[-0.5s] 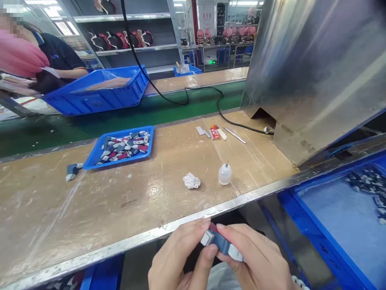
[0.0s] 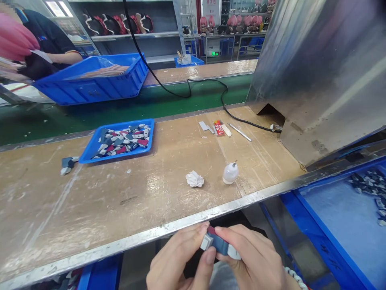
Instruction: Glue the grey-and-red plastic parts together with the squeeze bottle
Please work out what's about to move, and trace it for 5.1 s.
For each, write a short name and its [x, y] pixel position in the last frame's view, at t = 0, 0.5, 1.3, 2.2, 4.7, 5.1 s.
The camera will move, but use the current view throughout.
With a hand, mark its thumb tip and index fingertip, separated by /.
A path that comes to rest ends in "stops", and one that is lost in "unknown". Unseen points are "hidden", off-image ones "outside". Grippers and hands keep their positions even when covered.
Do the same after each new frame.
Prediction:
translucent squeeze bottle: [230, 173] [230, 173] [230, 173] [230, 173] hidden [205, 176]
grey-and-red plastic part: [220, 243] [220, 248] [211, 245] [215, 233] [200, 198] [200, 199]
left hand: [207, 246]/[209, 238] [211, 248]/[211, 243] [200, 240]/[201, 233] [205, 231]/[207, 223] [202, 214]/[199, 206] [204, 211]/[200, 205]
right hand: [222, 253]/[216, 236] [223, 252]/[217, 239] [220, 252]/[209, 236] [222, 241]/[211, 229] unknown

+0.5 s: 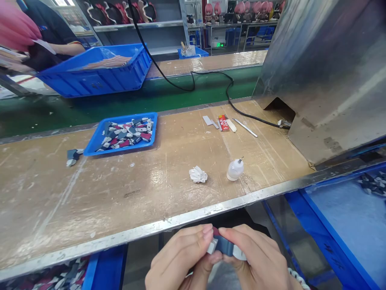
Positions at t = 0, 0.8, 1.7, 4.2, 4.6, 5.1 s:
translucent squeeze bottle: [235, 169] [235, 169] [235, 169] hidden [212, 173] [213, 173]
grey-and-red plastic part: [224, 245] [215, 242] [219, 229] [203, 194] stops
left hand: [215, 245]/[215, 240] [204, 235]/[205, 229] [208, 226]/[211, 219] [206, 209]/[202, 201] [207, 207]/[203, 200] [205, 209]/[202, 201]
right hand: [228, 250]/[221, 236] [223, 249]/[213, 232] [226, 237]/[214, 225] unknown

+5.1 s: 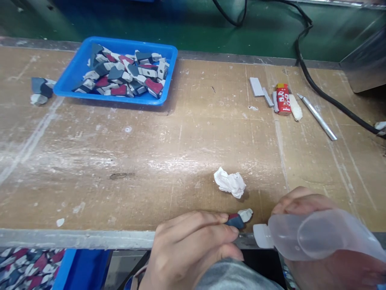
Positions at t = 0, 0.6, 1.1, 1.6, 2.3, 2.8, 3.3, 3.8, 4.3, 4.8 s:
translucent squeeze bottle: [317, 236] [337, 253] hidden hidden [319, 189] [376, 231] stops
grey-and-red plastic part: [237, 220] [239, 218] [241, 219] [241, 220] [243, 244] hidden hidden hidden hidden outside
left hand: [240, 257]/[236, 241] [241, 251]/[238, 235] [243, 250]/[239, 237] [239, 249]/[239, 238] [230, 250]/[241, 246] unknown

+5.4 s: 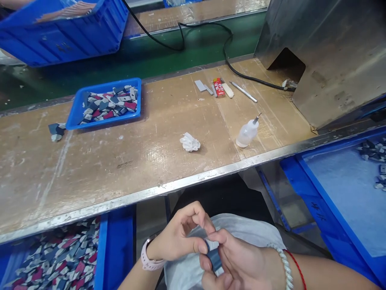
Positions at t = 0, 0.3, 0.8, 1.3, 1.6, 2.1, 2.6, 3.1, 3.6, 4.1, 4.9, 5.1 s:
grey-and-red plastic part: [213, 255] [214, 246] [216, 238] [216, 238] [215, 228] [215, 228] [215, 224] [216, 223] [213, 220] [215, 222] [212, 219] [213, 219]
left hand: [209, 252]/[200, 229] [211, 238]/[220, 235] [215, 225]/[223, 238] [216, 226]/[223, 235] [217, 217]/[222, 227] [217, 217]/[223, 228] [216, 213]/[220, 223] [217, 213]/[222, 225] [215, 209]/[218, 222] [214, 211]/[218, 222] [214, 210]/[217, 216] [214, 210]/[216, 216]
right hand: [206, 237]/[208, 264] [211, 230]/[214, 253] [213, 224]/[215, 245] [215, 219]/[213, 243] [215, 211]/[213, 235] [214, 213]/[214, 235] [217, 212]/[212, 230] [216, 210]/[214, 230] [210, 207]/[212, 228] [215, 207]/[210, 226] [209, 199]/[207, 221] [210, 198]/[208, 219]

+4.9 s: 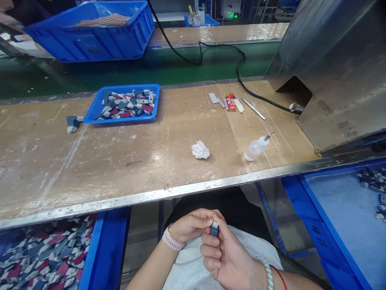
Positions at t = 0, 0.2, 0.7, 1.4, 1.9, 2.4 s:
grey-and-red plastic part: [214, 230] [214, 229] [215, 229] [214, 245] outside outside
left hand: [217, 220]/[219, 227] [217, 220]/[218, 227] [216, 220]/[216, 228] [217, 238]/[225, 245] outside outside
right hand: [213, 208]/[209, 231] [213, 207]/[210, 229] [216, 213]/[211, 229] [207, 227]/[214, 254] outside outside/[215, 284]

